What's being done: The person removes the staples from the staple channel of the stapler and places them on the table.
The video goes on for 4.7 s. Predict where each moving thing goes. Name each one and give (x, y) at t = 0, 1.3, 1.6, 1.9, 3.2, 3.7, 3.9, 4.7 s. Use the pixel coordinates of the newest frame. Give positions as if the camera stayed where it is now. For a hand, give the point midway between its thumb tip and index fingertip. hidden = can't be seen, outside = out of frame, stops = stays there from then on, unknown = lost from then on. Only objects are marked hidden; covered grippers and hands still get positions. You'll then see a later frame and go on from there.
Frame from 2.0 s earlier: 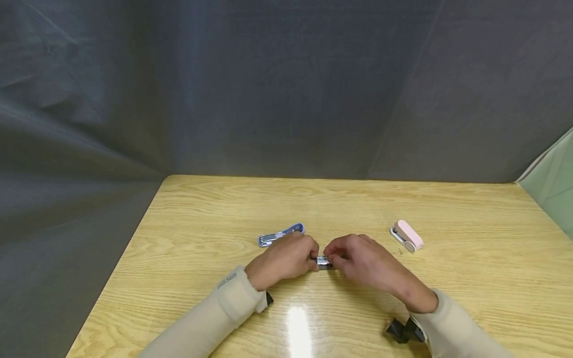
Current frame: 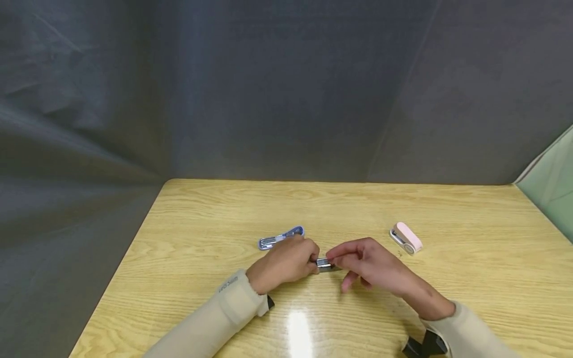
strip of staples: hidden hidden hidden hidden hidden (321, 261) (321, 260) (333, 284)
right hand: (338, 257) (332, 260) (333, 257) (334, 257) (329, 261) (330, 262) (333, 262) (342, 283)

